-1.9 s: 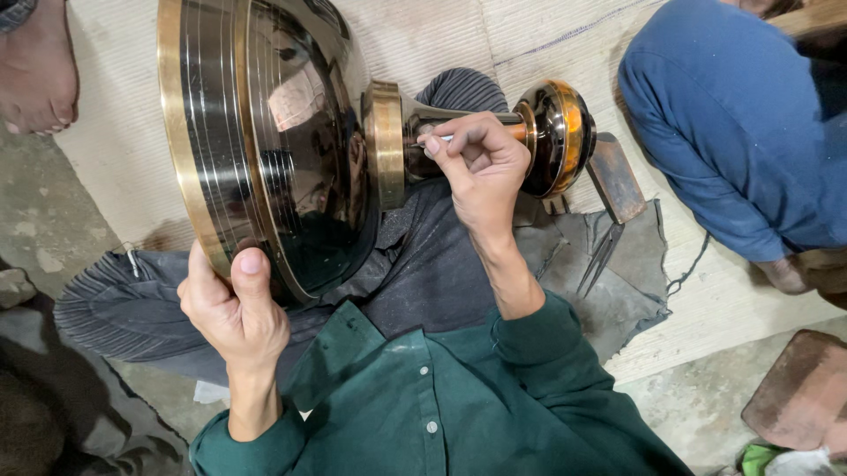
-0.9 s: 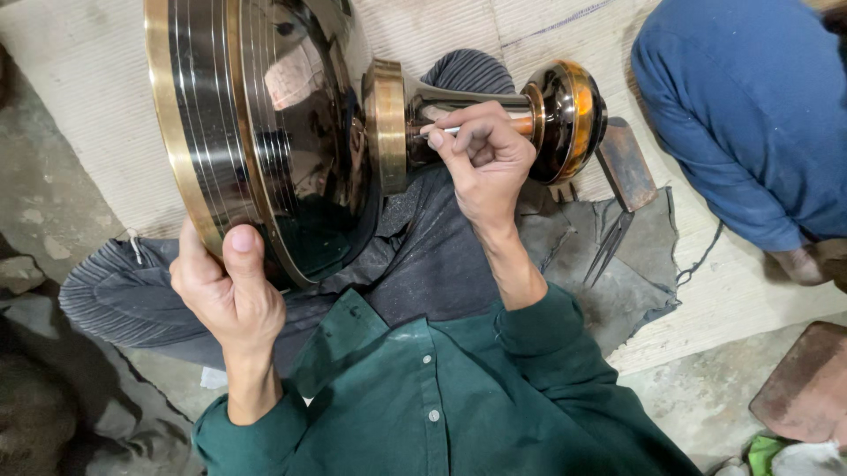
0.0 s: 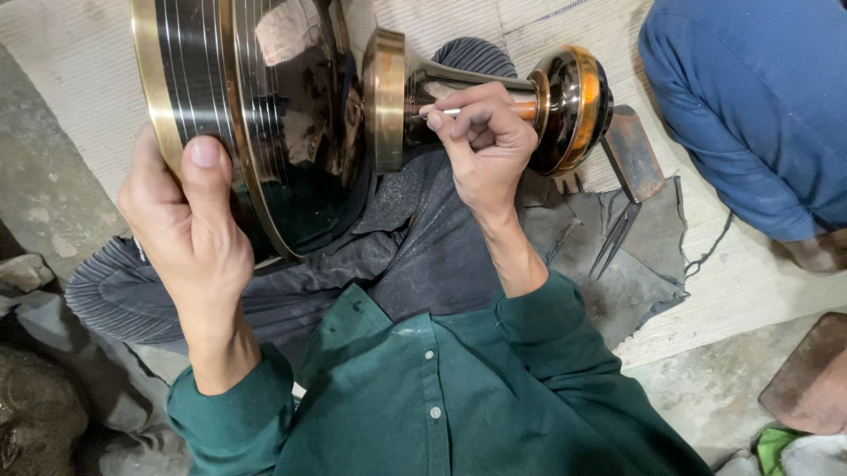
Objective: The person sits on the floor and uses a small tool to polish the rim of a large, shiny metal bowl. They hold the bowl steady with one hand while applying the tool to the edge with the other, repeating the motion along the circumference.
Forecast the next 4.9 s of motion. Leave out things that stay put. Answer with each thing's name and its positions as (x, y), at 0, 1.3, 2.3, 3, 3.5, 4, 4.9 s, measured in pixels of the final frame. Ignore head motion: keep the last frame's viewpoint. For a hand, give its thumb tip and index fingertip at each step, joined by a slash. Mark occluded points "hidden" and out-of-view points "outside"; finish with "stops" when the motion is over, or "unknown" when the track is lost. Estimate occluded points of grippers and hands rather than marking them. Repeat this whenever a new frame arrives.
large shiny dark metal vase with brass bands: (331, 106) (338, 105) (337, 90) (324, 82) (342, 105) (337, 96) (328, 98)
small metal tool with orange handle: (484, 111) (489, 111) (487, 109) (681, 151) (634, 173) (494, 101) (478, 98)
left hand: (199, 144)/(224, 147) (175, 52)/(202, 83) (163, 14)/(183, 22) (197, 198)/(186, 89) (222, 151)/(233, 150) (269, 224)/(227, 181) (259, 221)/(221, 203)
right hand: (435, 117)/(452, 136) (436, 112)/(457, 136) (435, 108)/(454, 133) (658, 119)/(660, 111) (622, 121)/(601, 147) (444, 100)/(454, 76) (435, 94)/(448, 95)

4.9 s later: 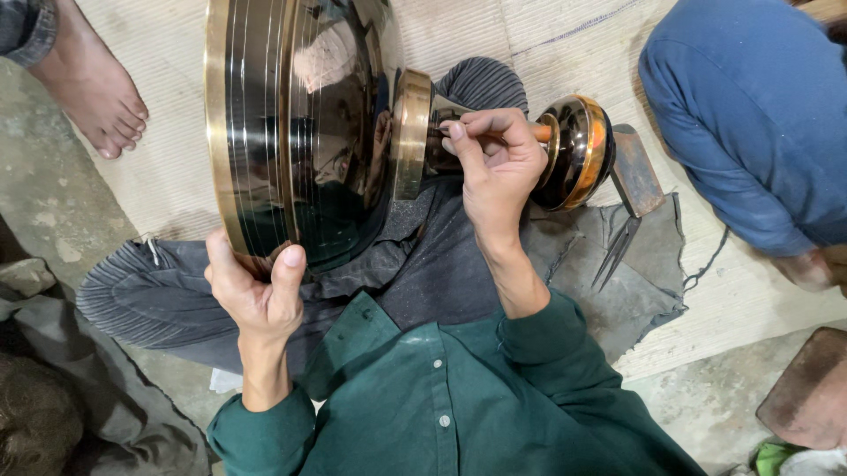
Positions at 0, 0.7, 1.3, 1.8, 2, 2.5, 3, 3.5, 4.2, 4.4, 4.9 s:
large shiny dark metal vase with brass bands: (360, 130) (361, 126) (361, 119) (364, 114) (364, 111) (365, 106) (365, 101) (365, 102) (363, 134) stops
small metal tool with orange handle: (495, 131) (497, 130) (496, 134) (499, 135) (499, 135) (500, 136) (500, 136) (501, 133) (502, 112) stops
left hand: (295, 241)/(260, 224) (296, 231)/(261, 219) (288, 207)/(256, 204) (290, 189)/(255, 184) (289, 182)/(255, 178) (287, 166)/(249, 150) (285, 137)/(251, 139) (283, 200)/(264, 169) (263, 163)/(280, 176) (260, 153)/(277, 171) (257, 135)/(275, 164)
right hand: (455, 126)/(468, 128) (457, 125)/(474, 142) (455, 130)/(471, 149) (456, 131)/(472, 151) (454, 131)/(473, 150) (455, 132)/(472, 154) (453, 133)/(473, 158) (458, 131)/(476, 152) (456, 116)/(478, 134) (454, 124)/(476, 141) (455, 125)/(477, 142)

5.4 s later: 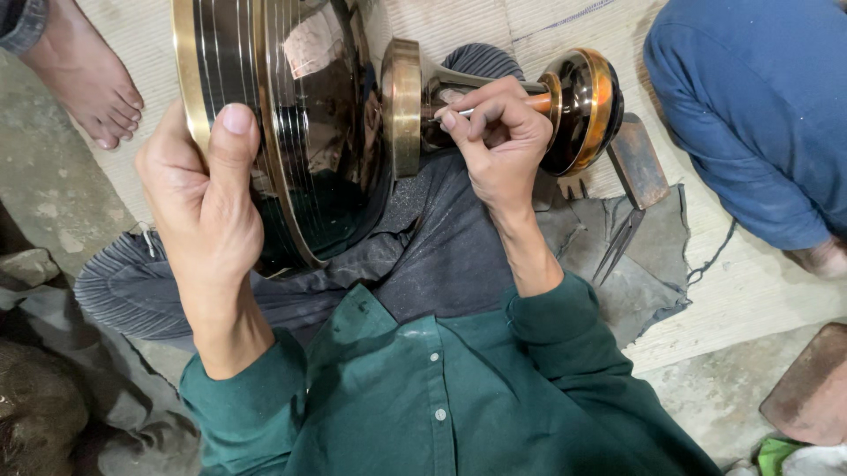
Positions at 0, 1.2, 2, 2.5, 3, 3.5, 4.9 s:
large shiny dark metal vase with brass bands: (347, 112) (349, 109) (347, 108) (347, 106) (327, 113) (324, 105) (334, 100)
small metal tool with orange handle: (492, 108) (495, 107) (495, 109) (497, 110) (522, 153) (482, 83) (481, 92)
left hand: (232, 105)/(257, 137) (233, 89)/(259, 106) (230, 78)/(258, 90) (228, 76)/(254, 95) (231, 148)/(249, 149) (242, 214)/(246, 193) (256, 242)/(261, 235)
right hand: (446, 115)/(470, 135) (446, 112)/(470, 133) (447, 114)/(471, 135) (450, 117)/(474, 139) (482, 160)/(503, 173) (439, 91)/(451, 85) (437, 97)/(463, 115)

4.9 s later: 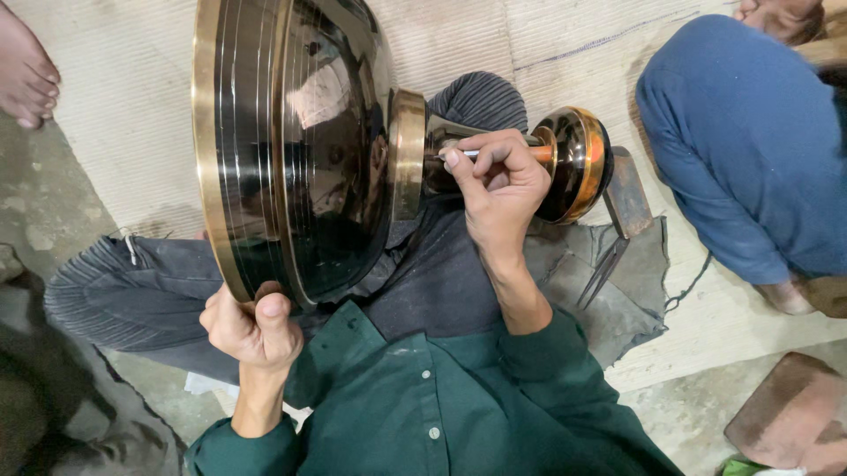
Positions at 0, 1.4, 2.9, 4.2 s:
small metal tool with orange handle: (495, 153) (494, 160) (506, 165) (511, 169)
left hand: (274, 293)/(273, 277) (255, 248)/(257, 232) (249, 199)/(255, 216) (251, 158)/(257, 182)
right hand: (453, 153)/(477, 173) (451, 156)/(478, 182) (461, 159)/(486, 185) (464, 162)/(488, 193)

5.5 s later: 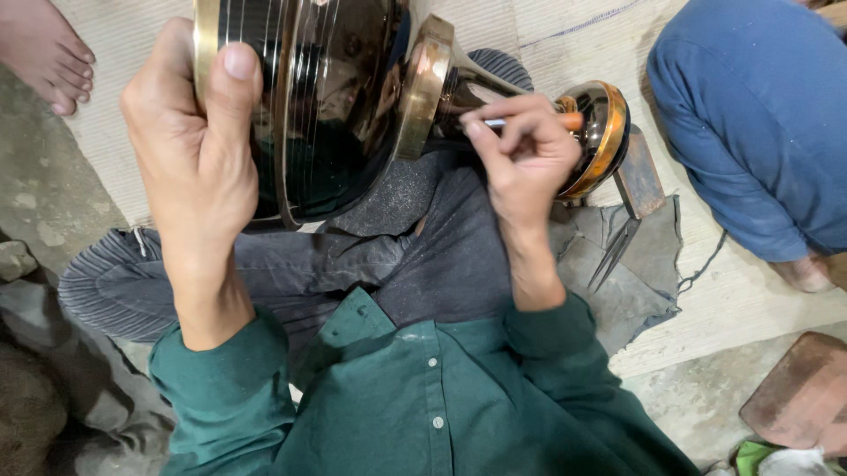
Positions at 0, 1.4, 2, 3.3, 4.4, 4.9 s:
large shiny dark metal vase with brass bands: (363, 79) (360, 95) (356, 100) (359, 86) (361, 60) (368, 48)
small metal tool with orange handle: (523, 122) (509, 91) (504, 99) (509, 106) stops
left hand: (233, 59)/(239, 103) (286, 240)/(264, 210) (285, 244)/(260, 228) (277, 206)/(255, 191) (264, 132)/(239, 150) (268, 85)/(242, 104)
right hand: (473, 120)/(500, 145) (464, 91)/(473, 77) (458, 98)/(468, 104) (462, 103)/(472, 111) (462, 103)/(471, 117) (465, 102)/(475, 118)

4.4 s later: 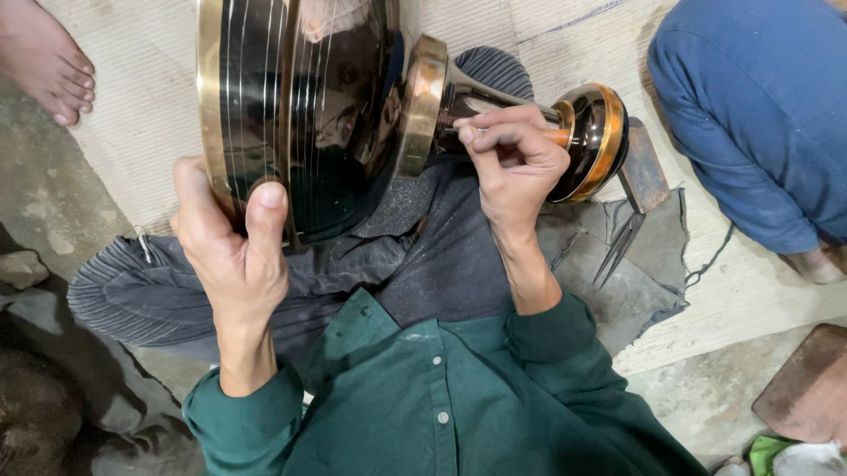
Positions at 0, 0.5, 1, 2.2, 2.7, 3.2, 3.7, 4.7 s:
large shiny dark metal vase with brass bands: (363, 98) (369, 91) (369, 96) (378, 94) (369, 93) (366, 108) (355, 118) (359, 120)
small metal tool with orange handle: (512, 132) (517, 132) (522, 130) (527, 137) (620, 175) (701, 151) (513, 114) (512, 120)
left hand: (272, 180)/(248, 192) (273, 140)/(249, 151) (272, 112)/(246, 119) (269, 104)/(246, 103) (273, 237)/(273, 228) (233, 127)/(269, 152) (304, 262)/(263, 225) (304, 254)/(266, 240)
right hand: (466, 126)/(475, 140) (469, 124)/(479, 141) (477, 120)/(486, 140) (480, 128)/(489, 143) (644, 116)/(616, 145) (643, 126)/(702, 92) (469, 115)/(478, 88) (462, 118)/(472, 115)

